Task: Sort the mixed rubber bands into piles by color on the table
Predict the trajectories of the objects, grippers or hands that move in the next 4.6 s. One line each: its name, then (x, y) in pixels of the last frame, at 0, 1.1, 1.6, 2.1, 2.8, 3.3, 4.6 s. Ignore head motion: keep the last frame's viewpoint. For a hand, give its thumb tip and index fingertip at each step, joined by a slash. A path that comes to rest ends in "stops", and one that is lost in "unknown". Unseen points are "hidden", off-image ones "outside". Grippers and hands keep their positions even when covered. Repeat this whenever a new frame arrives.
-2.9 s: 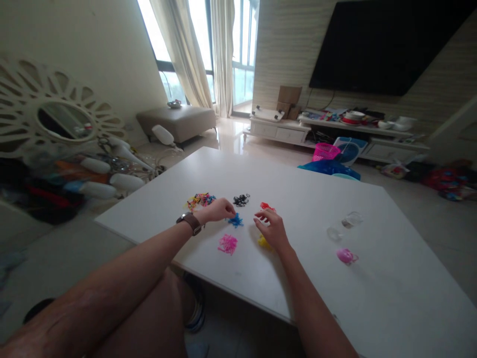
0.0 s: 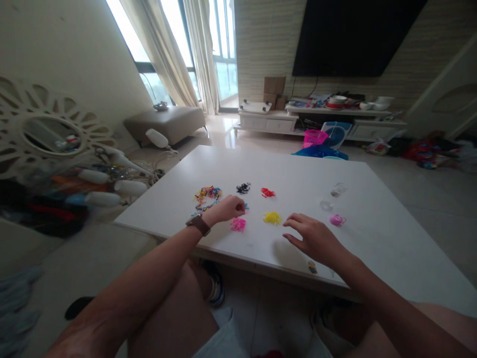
blue rubber band: hidden hidden hidden hidden hidden (254, 206) (280, 226)
left hand: (243, 214)/(243, 216) (212, 204)/(214, 203) (212, 206)/(214, 203) (209, 204)/(210, 204) unknown
right hand: (286, 234)/(282, 228) (293, 236)/(290, 237) (293, 237)/(290, 238) (294, 238)/(292, 240) (294, 239)/(292, 241) (288, 232)/(287, 232) (284, 225)/(283, 230)

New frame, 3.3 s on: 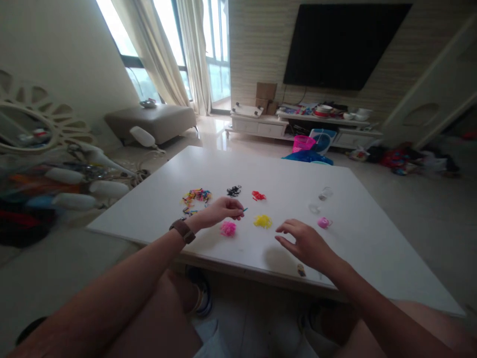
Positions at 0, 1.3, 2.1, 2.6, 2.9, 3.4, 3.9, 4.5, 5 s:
blue rubber band: (245, 210) (271, 231) hidden hidden hidden hidden hidden hidden hidden
yellow rubber band: hidden hidden hidden (260, 231) (268, 237) (271, 233) (271, 233) (272, 221) (269, 219)
left hand: (244, 214)/(243, 215) (267, 231)/(268, 235) (227, 206)/(222, 209) (258, 228)/(263, 227) (270, 238)/(274, 236) (269, 232)/(269, 235) (272, 235)/(269, 236) (268, 221)/(264, 222) (259, 225)/(263, 220)
right hand: (279, 237)/(278, 236) (275, 230)/(274, 235) (279, 233)/(276, 236) (273, 236)/(271, 237) (270, 240)/(269, 239) (276, 235)/(275, 238) (277, 235)/(276, 239) (280, 222)/(280, 225) (272, 222)/(272, 224)

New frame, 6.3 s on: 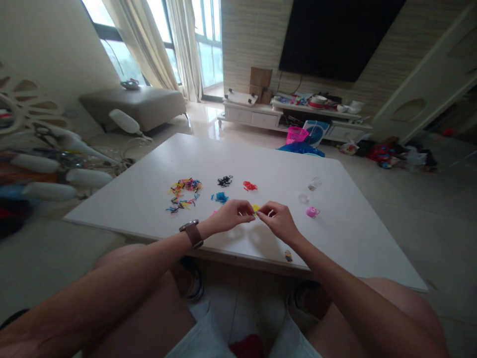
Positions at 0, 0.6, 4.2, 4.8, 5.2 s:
right hand: (259, 212)/(258, 216) (259, 213)/(258, 215) (201, 190)/(197, 190) (204, 190)/(199, 188) (206, 196)/(200, 193)

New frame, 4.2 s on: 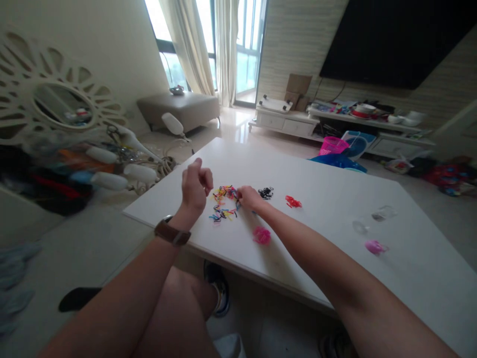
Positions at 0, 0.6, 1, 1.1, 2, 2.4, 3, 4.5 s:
right hand: (241, 199)/(237, 198) (244, 199)/(239, 196) (245, 205)/(240, 201) (245, 206)/(240, 203) (244, 203)/(246, 203) (285, 215)/(284, 216) (328, 249)/(324, 246) (333, 243)/(331, 244)

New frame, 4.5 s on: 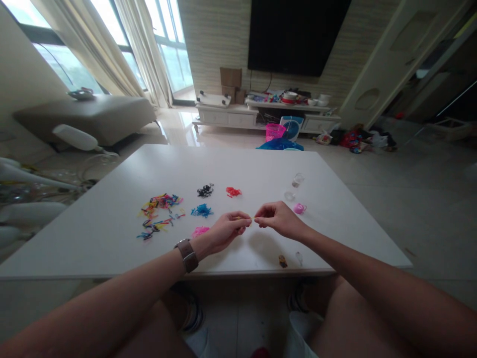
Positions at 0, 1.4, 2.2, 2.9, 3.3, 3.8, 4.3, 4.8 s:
left hand: (253, 222)/(251, 222) (244, 219)/(241, 221) (237, 221)/(246, 218) (242, 229)/(248, 224) (243, 220)/(243, 218) (244, 215)/(242, 215) (245, 217)/(243, 217) (240, 213)/(239, 215)
right hand: (254, 221)/(255, 221) (262, 212)/(266, 212) (247, 215)/(247, 217) (242, 222)/(242, 225) (246, 213)/(246, 216) (246, 213)/(246, 215) (246, 212)/(246, 215) (248, 209)/(250, 211)

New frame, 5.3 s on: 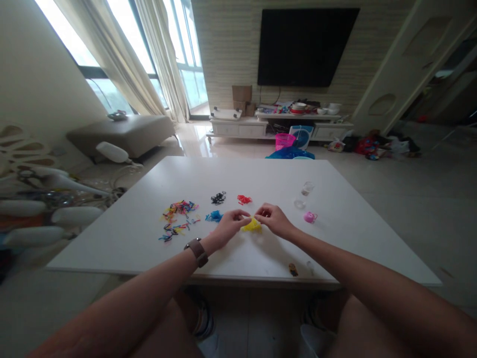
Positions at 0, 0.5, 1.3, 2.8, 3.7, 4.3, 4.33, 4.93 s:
black rubber band: hidden hidden (250, 222) (250, 219) (250, 217) (249, 214) (249, 214) (231, 201)
left hand: (251, 220)/(250, 220) (240, 210)/(247, 214) (250, 225)/(252, 223) (247, 220)/(247, 221) (247, 219)/(247, 223) (242, 214)/(241, 218) (241, 213)/(240, 217) (231, 203)/(230, 203)

